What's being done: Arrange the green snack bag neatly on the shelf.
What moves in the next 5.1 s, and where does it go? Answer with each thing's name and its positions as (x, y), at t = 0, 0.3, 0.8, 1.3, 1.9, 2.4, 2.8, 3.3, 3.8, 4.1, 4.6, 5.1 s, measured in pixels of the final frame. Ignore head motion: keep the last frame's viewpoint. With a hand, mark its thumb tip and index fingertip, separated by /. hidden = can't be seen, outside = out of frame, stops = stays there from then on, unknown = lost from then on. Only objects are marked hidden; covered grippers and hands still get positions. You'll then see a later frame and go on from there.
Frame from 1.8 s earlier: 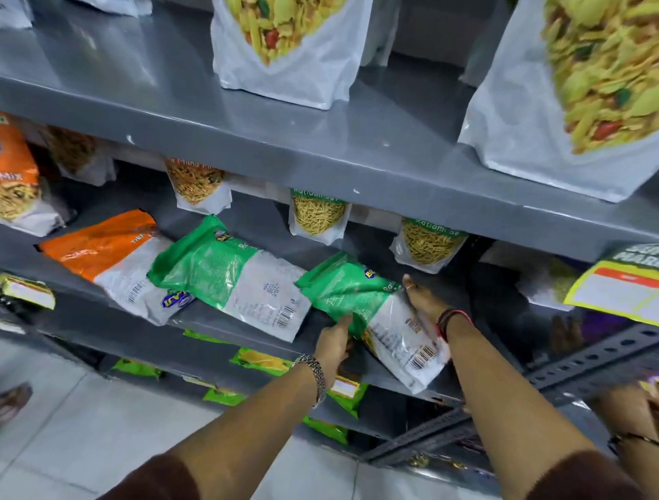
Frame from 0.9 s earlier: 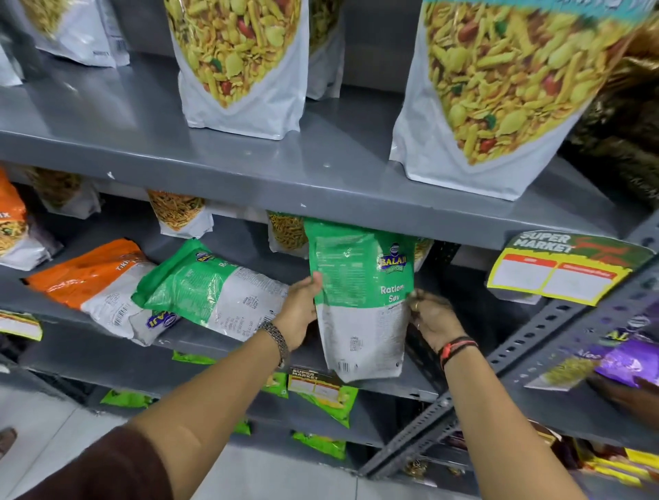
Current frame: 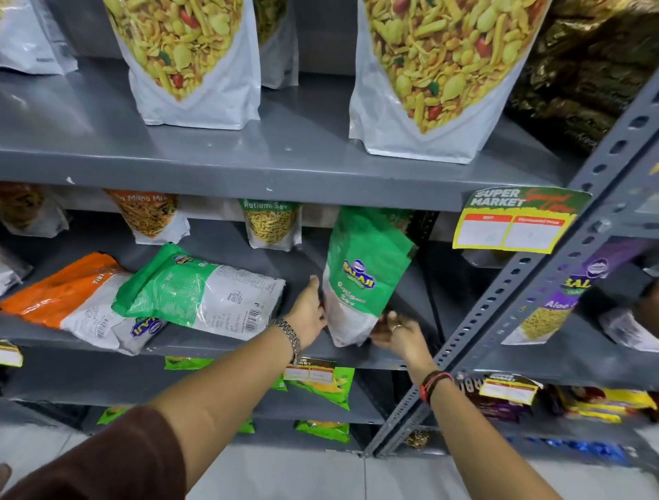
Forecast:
green Ratlami Sev snack bag: (362, 276) (366, 281) (364, 275) (376, 265) (386, 265) stops
green Ratlami Sev snack bag: (201, 295) (201, 295) (201, 295) (201, 295) (201, 295) (204, 294) (201, 286) (212, 262) (222, 268) (236, 271) (234, 272) (231, 265)
left hand: (320, 275)/(333, 287) (326, 285)/(329, 296) (345, 311)/(348, 318) (316, 271)/(340, 286) (253, 351)/(265, 353) (190, 300)/(204, 312) (172, 285)/(198, 295) (169, 243)/(188, 249) (196, 292)/(200, 290) (204, 267)/(217, 276) (188, 309)/(204, 317) (189, 294)/(216, 294)
right hand: (389, 314)/(375, 326) (394, 316)/(376, 324) (405, 271)/(371, 280) (412, 298)/(395, 295) (301, 301)/(295, 295) (237, 254)/(247, 273) (260, 277)/(256, 281) (265, 281)/(253, 275) (272, 271)/(263, 285) (250, 299)/(238, 312) (282, 263)/(269, 273) (274, 254)/(252, 261)

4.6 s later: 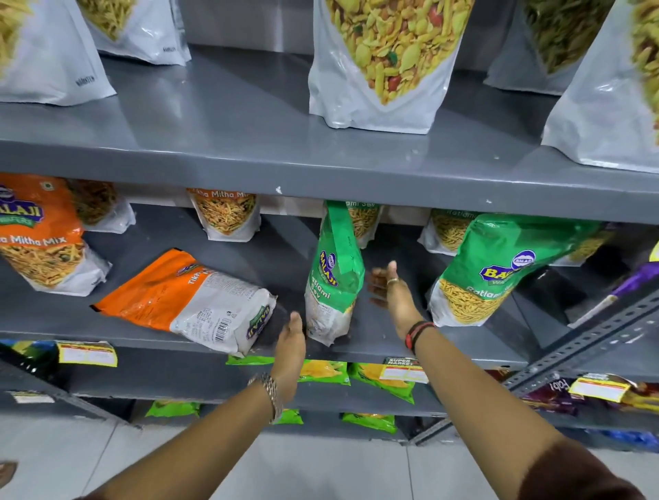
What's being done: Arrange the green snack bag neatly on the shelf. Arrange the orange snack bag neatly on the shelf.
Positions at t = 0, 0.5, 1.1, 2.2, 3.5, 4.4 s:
green Ratlami Sev snack bag: (335, 273) (335, 267) (341, 257) (336, 255) stops
orange Tikha Mitha Mix snack bag: (189, 303) (189, 303) (189, 303) (191, 300) (187, 255) (193, 260)
left hand: (295, 311)/(300, 318) (303, 297)/(317, 295) (285, 273)/(298, 278) (155, 321)/(164, 326) (147, 287)/(168, 297) (172, 327)/(186, 320)
right hand: (390, 264)/(367, 274) (388, 256)/(353, 262) (371, 308)/(362, 306) (239, 278)/(231, 281) (242, 290)/(228, 285) (250, 249)/(247, 256)

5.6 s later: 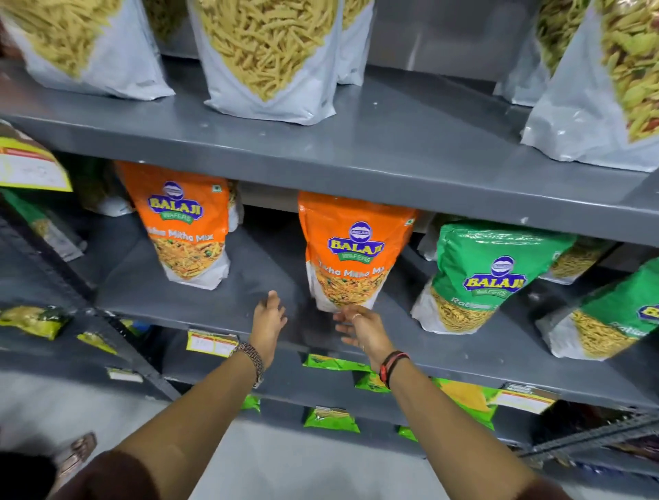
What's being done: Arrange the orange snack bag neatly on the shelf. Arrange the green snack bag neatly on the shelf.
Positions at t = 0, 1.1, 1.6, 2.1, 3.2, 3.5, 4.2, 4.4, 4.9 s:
orange Tikha Mitha Mix snack bag: (352, 252) (349, 252) (349, 252) (349, 252) (319, 251) (314, 253) stops
left hand: (275, 292)/(280, 293) (169, 268)/(165, 254) (162, 284)/(159, 285) (298, 305)/(295, 278) (279, 314)/(290, 290) (305, 320)/(309, 330) (438, 329)/(418, 293) (429, 334)/(417, 298) (437, 345)/(414, 313)
right hand: (344, 309)/(336, 311) (189, 264)/(213, 254) (229, 291)/(240, 290) (362, 294)/(386, 293) (359, 289)/(346, 283) (407, 322)/(392, 321) (519, 300)/(491, 294) (517, 307)/(487, 299) (524, 314)/(495, 310)

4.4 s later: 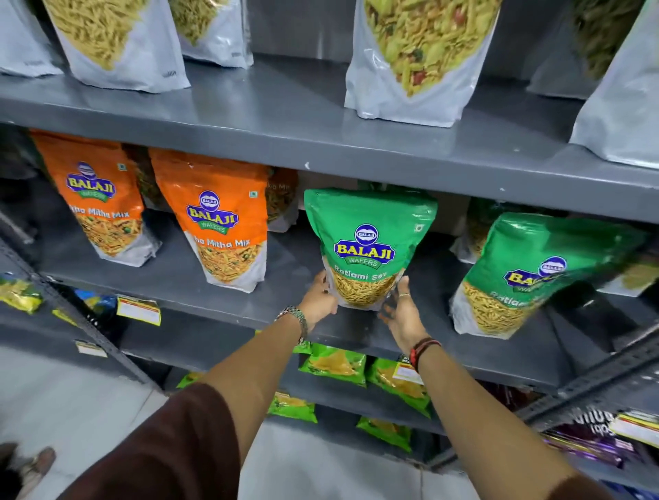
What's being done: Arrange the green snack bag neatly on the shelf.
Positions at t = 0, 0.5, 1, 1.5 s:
green Ratlami Sev snack bag: (525, 276) (525, 276) (525, 276) (510, 277)
left hand: (330, 304)/(328, 272) (333, 313)/(323, 286) (423, 331)/(417, 317) (465, 333)/(471, 306)
right hand: (403, 276)/(385, 272) (411, 283)/(396, 284) (535, 325)/(520, 327) (572, 311)/(530, 307)

